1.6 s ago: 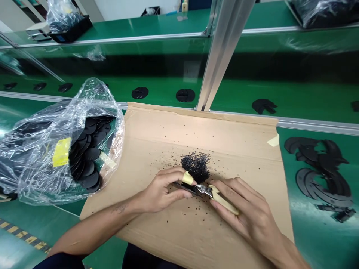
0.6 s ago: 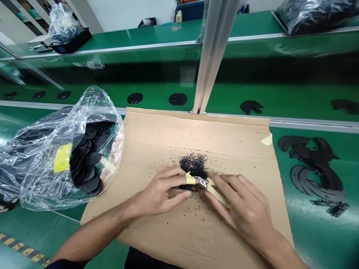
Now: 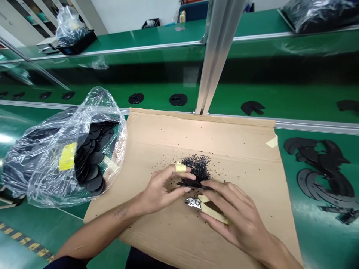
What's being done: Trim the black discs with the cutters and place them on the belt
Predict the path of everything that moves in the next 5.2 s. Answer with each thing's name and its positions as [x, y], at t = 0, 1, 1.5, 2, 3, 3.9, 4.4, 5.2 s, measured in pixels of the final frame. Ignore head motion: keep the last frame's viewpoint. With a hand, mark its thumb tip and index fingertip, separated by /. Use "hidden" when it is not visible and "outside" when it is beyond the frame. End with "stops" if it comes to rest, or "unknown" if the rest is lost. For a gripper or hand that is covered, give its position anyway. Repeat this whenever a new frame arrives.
yellow-handled cutters: [206, 207] [219, 196] [215, 204] [238, 187] [231, 188] [236, 184] stops
black plastic disc: [191, 184] [195, 197] [192, 208] [190, 178] [243, 105] stops
notched black plastic disc: [252, 108] [252, 108] [252, 108] [252, 108] [254, 115] [220, 181] [219, 193] [205, 215]
small round black disc: hidden hidden hidden hidden hidden hidden [106, 133] [199, 185]
left hand: [190, 189]/[191, 170] [192, 192]/[198, 187] [189, 194]/[199, 194] [188, 182]/[196, 175] [261, 118]/[257, 114] [120, 141]/[120, 141] [118, 133]/[120, 137] [200, 185]/[198, 183]
right hand: [205, 205]/[202, 192] [217, 196]/[213, 181] [215, 198]/[211, 190] [229, 189]/[233, 174] [215, 194]/[230, 185] [216, 170]/[216, 160] [214, 183]/[208, 167] [206, 202]/[199, 197]

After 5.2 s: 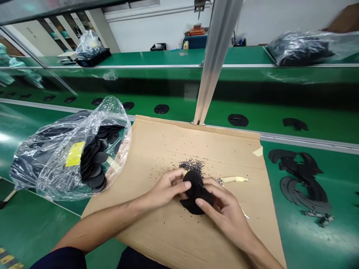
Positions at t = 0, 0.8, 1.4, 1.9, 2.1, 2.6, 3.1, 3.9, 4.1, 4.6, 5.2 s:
yellow-handled cutters: [227, 183] [227, 183] [227, 183] [227, 183] [227, 183] [227, 183] [222, 184] [207, 193] [207, 193] [210, 192] [210, 200]
notched black plastic disc: [196, 200] [196, 194] [197, 201] [192, 196] [191, 198] [191, 202] [183, 187] [187, 190] [186, 190] [182, 187] [188, 183]
left hand: [194, 181]/[192, 182] [189, 187]/[199, 168] [191, 195]/[206, 179] [193, 200]/[199, 186] [194, 202]/[199, 191] [194, 203]/[200, 195] [190, 190]/[191, 179] [189, 190]/[195, 181] [189, 192]/[195, 182] [191, 193]/[194, 182] [188, 185]/[189, 177]
right hand: [198, 195]/[192, 193] [197, 191]/[199, 194] [196, 190]/[196, 196] [197, 198]/[192, 196] [198, 199]/[189, 195] [198, 202]/[188, 201] [216, 190]/[221, 169] [205, 196]/[201, 182] [205, 195]/[201, 182] [206, 193]/[203, 181] [204, 200]/[200, 189]

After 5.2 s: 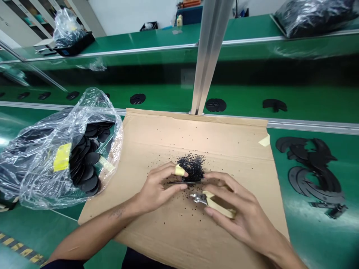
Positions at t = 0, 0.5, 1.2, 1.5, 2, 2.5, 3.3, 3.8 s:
yellow-handled cutters: [212, 202] [224, 214] [213, 196] [215, 197] [229, 182] [236, 183] [233, 185] [230, 186]
notched black plastic disc: [187, 182] [192, 191] [195, 202] [195, 199] [179, 168] [172, 99] [167, 104] [158, 100]
left hand: [187, 184]/[188, 175] [182, 184]/[196, 179] [186, 192]/[199, 185] [184, 192]/[198, 186] [178, 177]/[191, 170] [178, 96]/[179, 91] [177, 92]/[174, 85] [265, 120]/[265, 120]
right hand: [206, 201]/[201, 189] [215, 212]/[211, 196] [212, 194]/[209, 180] [214, 193]/[212, 185] [221, 185]/[223, 177] [234, 180]/[231, 174] [225, 182]/[228, 178] [214, 186]/[225, 180]

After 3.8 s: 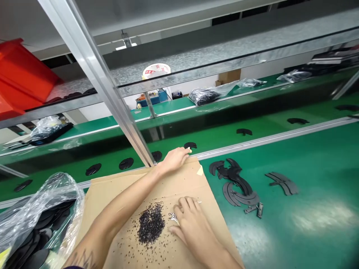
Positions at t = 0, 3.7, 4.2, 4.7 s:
yellow-handled cutters: [177, 217] hidden hidden [156, 211]
notched black plastic disc: [191, 146] hidden hidden [152, 237]

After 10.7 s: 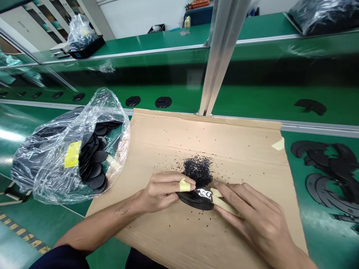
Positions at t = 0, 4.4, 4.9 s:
yellow-handled cutters: [216, 198] [249, 167] [249, 167]
notched black plastic disc: [196, 200] [186, 97] [186, 97]
notched black plastic disc: [310, 106] hidden [218, 174]

